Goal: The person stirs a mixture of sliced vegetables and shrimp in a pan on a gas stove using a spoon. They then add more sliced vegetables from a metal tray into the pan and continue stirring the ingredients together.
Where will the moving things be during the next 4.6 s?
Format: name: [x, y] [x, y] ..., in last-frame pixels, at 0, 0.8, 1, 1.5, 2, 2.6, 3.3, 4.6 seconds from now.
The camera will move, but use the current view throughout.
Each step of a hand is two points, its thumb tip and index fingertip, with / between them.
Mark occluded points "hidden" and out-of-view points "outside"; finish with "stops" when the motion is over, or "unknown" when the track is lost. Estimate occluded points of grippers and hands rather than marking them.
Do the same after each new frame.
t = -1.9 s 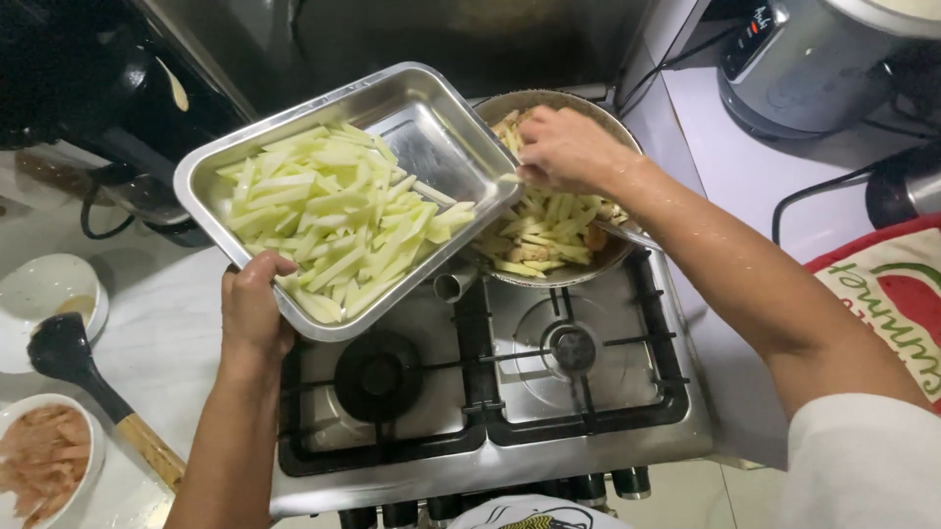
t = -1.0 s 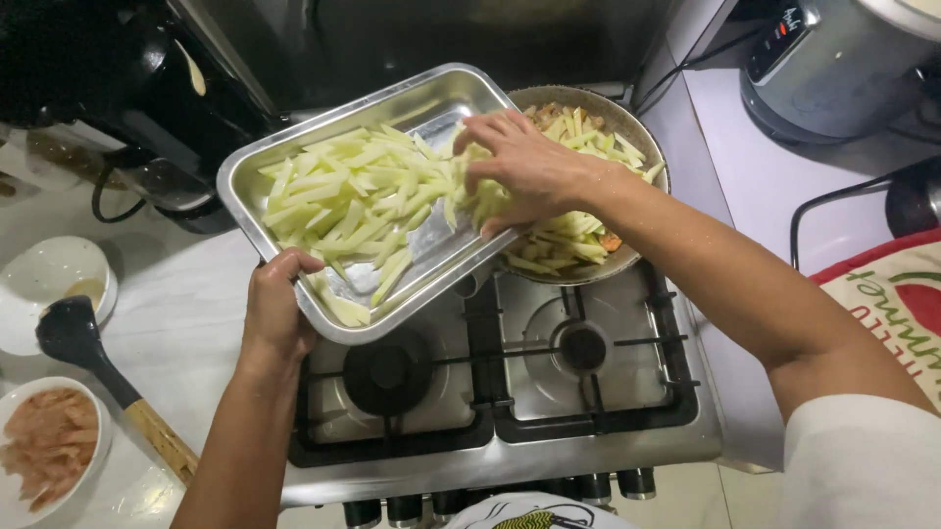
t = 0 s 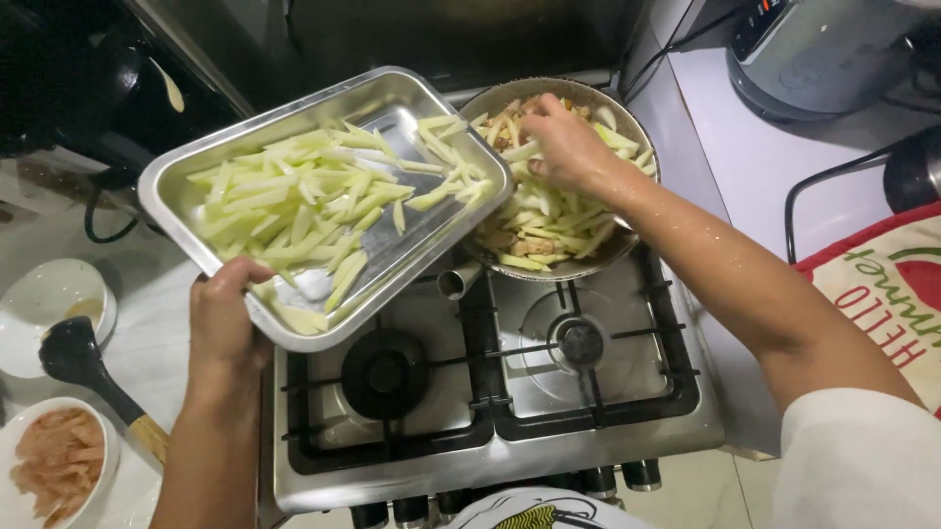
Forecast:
rectangular metal tray of sliced vegetables: [326, 206] [334, 223] [361, 217] [348, 208] [311, 180] [356, 212] [222, 358] [220, 339]
handful of pale green vegetable strips: [532, 156] [556, 167] hidden hidden hidden hidden hidden hidden
left hand: [270, 275]/[284, 267] [250, 302]/[244, 301] [270, 295]/[266, 300] [291, 267]/[286, 257] [270, 253]/[260, 245] [283, 288]/[273, 288] [253, 455]/[247, 447] [245, 437]/[256, 426]
right hand: [531, 169]/[525, 152] [540, 128]/[537, 132] [461, 146]/[451, 124] [487, 222]/[492, 215] [549, 177]/[560, 166] [484, 198]/[496, 210] [536, 94]/[530, 99] [616, 183]/[618, 198]

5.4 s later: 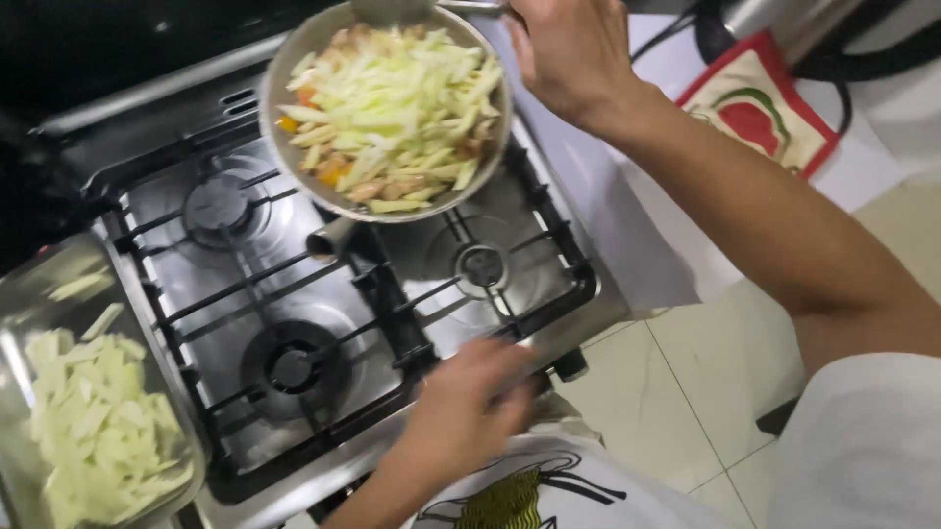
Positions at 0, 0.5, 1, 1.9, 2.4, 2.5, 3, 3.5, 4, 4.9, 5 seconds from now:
metal serving spoon: [441, 6] outside outside [424, 50] [412, 39] [411, 49] [431, 102] [385, 72] [330, 38] [382, 33] [383, 33]
red and cream printed pot holder: [757, 118] [708, 152] [637, 285] [312, 251] [317, 247] [316, 247] [321, 247] [322, 248] [316, 250] [311, 248] [310, 245]
left hand: [520, 382]/[531, 351] [757, 161]/[754, 149] [607, 299]/[580, 273] [315, 247]/[273, 255] [336, 242]/[276, 240] [332, 240]/[280, 240] [323, 238]/[287, 242] [322, 237]/[290, 241] [316, 238]/[304, 253] [309, 238]/[297, 247] [309, 237]/[295, 248]
right hand: [513, 19]/[502, 15] outside outside [423, 43]/[432, 41] [447, 27]/[468, 42] [452, 35]/[473, 51] [479, 82]/[476, 90] [440, 86]/[440, 90] outside/[379, 3] [410, 14]/[427, 24] outside/[442, 17]

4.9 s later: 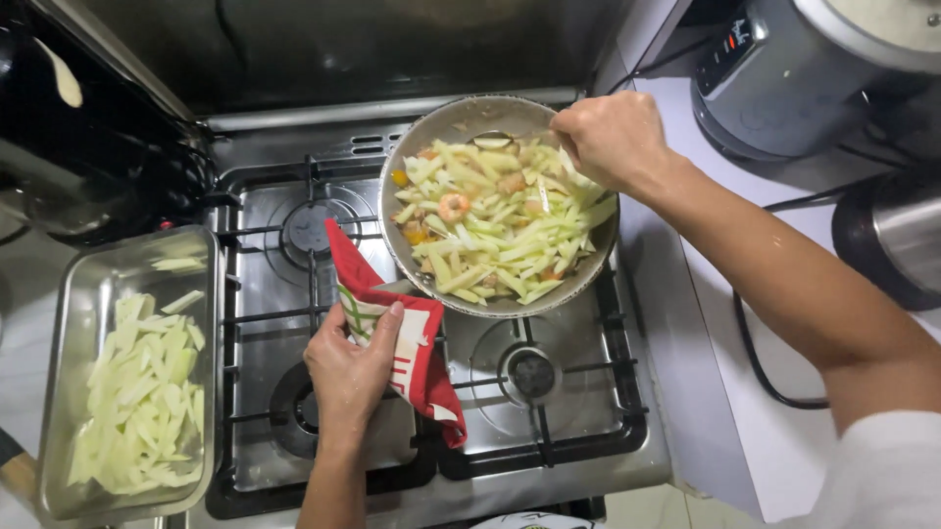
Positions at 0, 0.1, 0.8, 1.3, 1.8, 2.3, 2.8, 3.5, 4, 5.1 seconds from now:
metal serving spoon: [526, 138] [529, 142] [552, 164] [538, 168] [532, 228] [535, 176] [628, 200] [571, 151] [570, 165] [545, 205]
right hand: [557, 129]/[570, 140] [575, 124]/[587, 142] [555, 169]/[567, 172] [586, 174]/[594, 183] [584, 233]/[577, 235] [588, 199]/[584, 173] [675, 190]/[659, 180] [640, 133]/[634, 135] [569, 154]/[592, 171] [594, 211]/[596, 219]

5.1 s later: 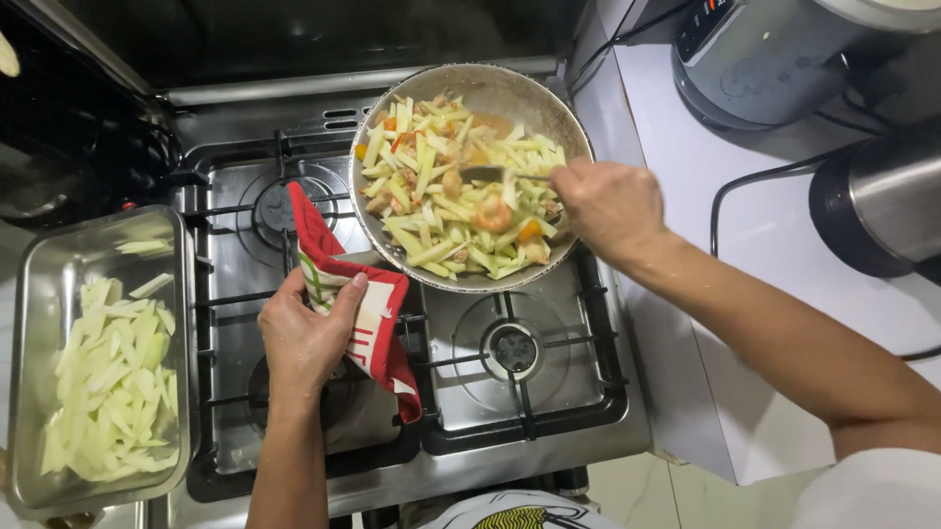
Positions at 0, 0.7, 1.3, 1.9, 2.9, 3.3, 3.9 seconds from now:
metal serving spoon: [518, 175] [549, 166] [522, 169] [533, 209] [481, 202] [538, 159] [529, 176]
right hand: [567, 180]/[569, 188] [634, 153]/[619, 163] [565, 174]/[566, 175] [573, 220]/[570, 226] [530, 213]/[521, 214] [589, 179]/[584, 165] [570, 197]/[568, 187]

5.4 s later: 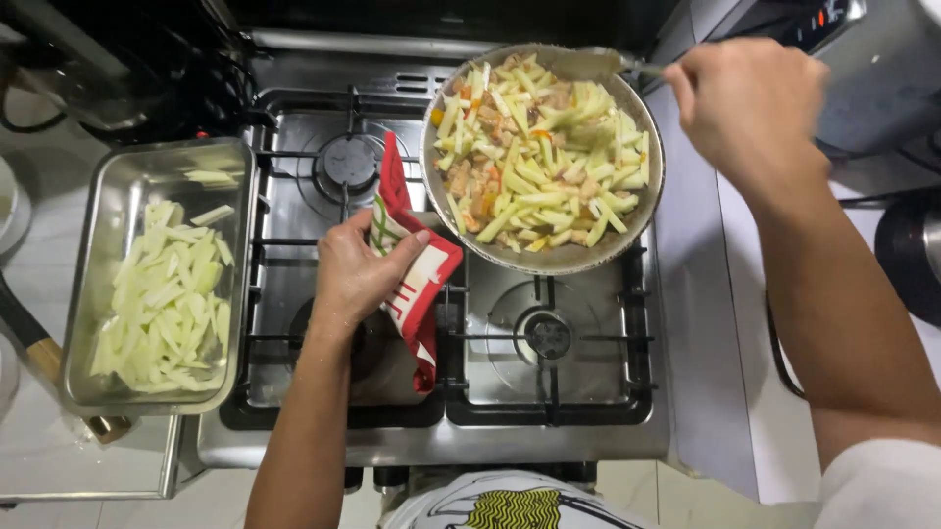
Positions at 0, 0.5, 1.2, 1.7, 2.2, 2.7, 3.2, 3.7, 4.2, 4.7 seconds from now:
metal serving spoon: [625, 66] [558, 43] [571, 102] [664, 138] [623, 163] [625, 150] [554, 132] [490, 115] [574, 116] [596, 152]
red and cream printed pot holder: [412, 264] [411, 259] [409, 253] [411, 252] [407, 256] [403, 251] [398, 256] [406, 257] [399, 249] [399, 247]
left hand: [425, 237]/[407, 230] [419, 233]/[408, 223] [417, 223]/[402, 226] [420, 224]/[403, 230] [424, 230]/[399, 226] [418, 229]/[396, 224] [408, 228]/[393, 231] [409, 225]/[394, 233] [405, 217]/[390, 225] [410, 219]/[386, 221]
right hand: [667, 74]/[694, 99] [568, 31]/[587, 38] [628, 77]/[627, 80] [776, 104]/[738, 128] [653, 153]/[641, 152] [675, 148]/[663, 141] [607, 52]/[586, 57] [501, 68]/[520, 85] [639, 101]/[623, 106] [644, 143]/[626, 140]

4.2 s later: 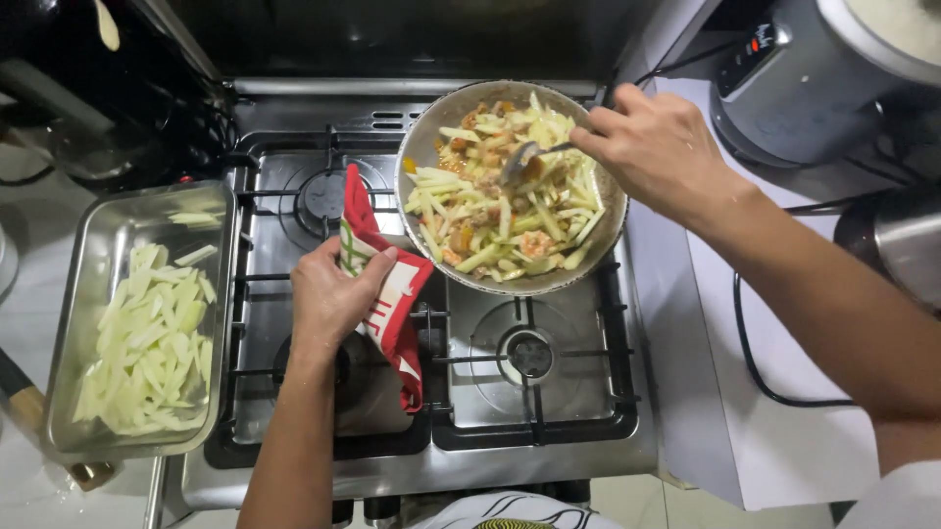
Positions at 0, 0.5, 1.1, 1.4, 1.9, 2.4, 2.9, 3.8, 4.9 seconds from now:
metal serving spoon: [547, 150] [572, 181] [536, 136] [487, 162] [519, 165] [556, 169] [567, 199] [544, 83] [567, 166]
right hand: [607, 133]/[593, 139] [617, 171]/[600, 169] [565, 137]/[577, 129] [496, 103]/[499, 110] [417, 215]/[441, 202] [592, 166]/[603, 178] [591, 204]/[597, 211] [596, 86]/[587, 91] [607, 181]/[612, 185]

